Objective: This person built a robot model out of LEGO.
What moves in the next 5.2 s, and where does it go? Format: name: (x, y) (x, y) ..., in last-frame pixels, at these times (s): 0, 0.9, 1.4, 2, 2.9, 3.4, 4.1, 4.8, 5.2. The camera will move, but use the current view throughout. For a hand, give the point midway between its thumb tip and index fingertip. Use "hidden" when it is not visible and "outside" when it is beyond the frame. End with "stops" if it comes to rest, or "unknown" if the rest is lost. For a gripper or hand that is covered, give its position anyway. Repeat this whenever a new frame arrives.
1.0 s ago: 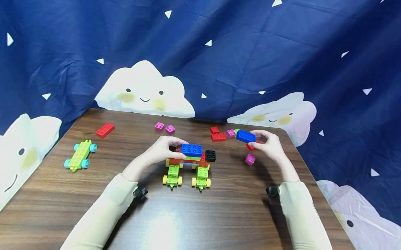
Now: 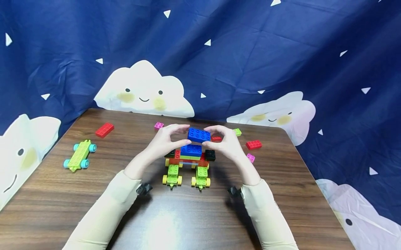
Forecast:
blue 2x4 brick: (199, 135) (195, 140) (193, 143) (192, 145) stops
left hand: (195, 134) (195, 139) (191, 142) (191, 144) (191, 145) unknown
right hand: (209, 136) (204, 141) (203, 144) (202, 145) stops

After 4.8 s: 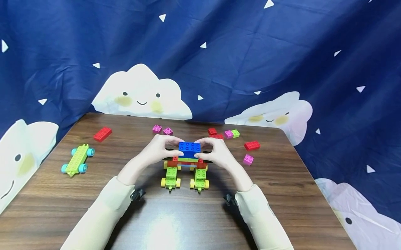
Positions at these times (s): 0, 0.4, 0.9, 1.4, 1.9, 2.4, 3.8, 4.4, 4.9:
red 2x4 brick: (103, 134) (103, 134) (103, 134) (103, 134) (103, 134) (103, 134) (104, 133) (104, 133) (109, 129)
left hand: (188, 148) (188, 148) (188, 148) (187, 146) (165, 124) (130, 114) (106, 134) (105, 136) (110, 131)

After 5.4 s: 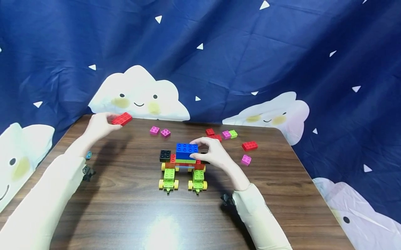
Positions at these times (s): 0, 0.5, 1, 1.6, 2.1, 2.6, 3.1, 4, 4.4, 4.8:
red 2x4 brick: (122, 120) (147, 120) (167, 132) (177, 142) stops
left hand: (125, 120) (149, 120) (169, 133) (179, 142) stops
right hand: (195, 149) (195, 149) (193, 141) (188, 141) (187, 144) stops

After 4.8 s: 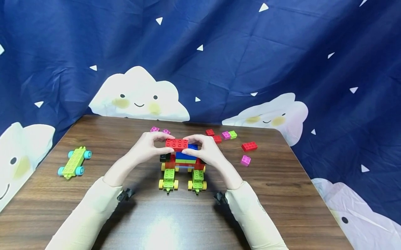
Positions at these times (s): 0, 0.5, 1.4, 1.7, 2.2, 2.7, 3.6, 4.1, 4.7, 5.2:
red 2x4 brick: (249, 147) (249, 147) (249, 147) (249, 147) (249, 147) (249, 147) (249, 145) (248, 146) (249, 141) (237, 130)
left hand: (179, 144) (181, 145) (189, 145) stops
right hand: (188, 145) (187, 145) (214, 135) (237, 129) (257, 132) (258, 140) (254, 146) (254, 148) (255, 144) (243, 133)

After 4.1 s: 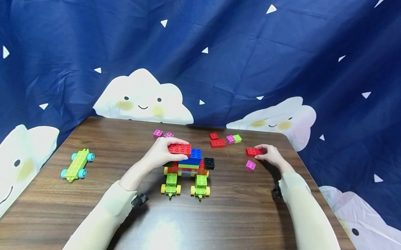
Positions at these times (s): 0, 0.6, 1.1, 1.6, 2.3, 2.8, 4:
red 2x4 brick: (254, 152) (255, 148) (242, 136) (218, 138) (203, 149) stops
right hand: (259, 152) (260, 148) (248, 137) (224, 139) (210, 149) (208, 150) (202, 149)

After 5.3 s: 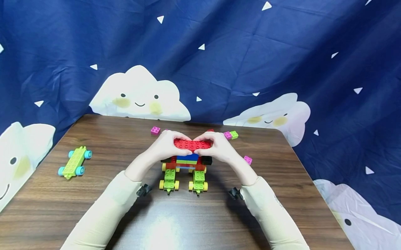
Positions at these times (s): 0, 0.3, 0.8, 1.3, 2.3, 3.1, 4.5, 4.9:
red 2x4 brick: (214, 140) (214, 140) (214, 140) (214, 140) (214, 140) (214, 140) (215, 139) (216, 131)

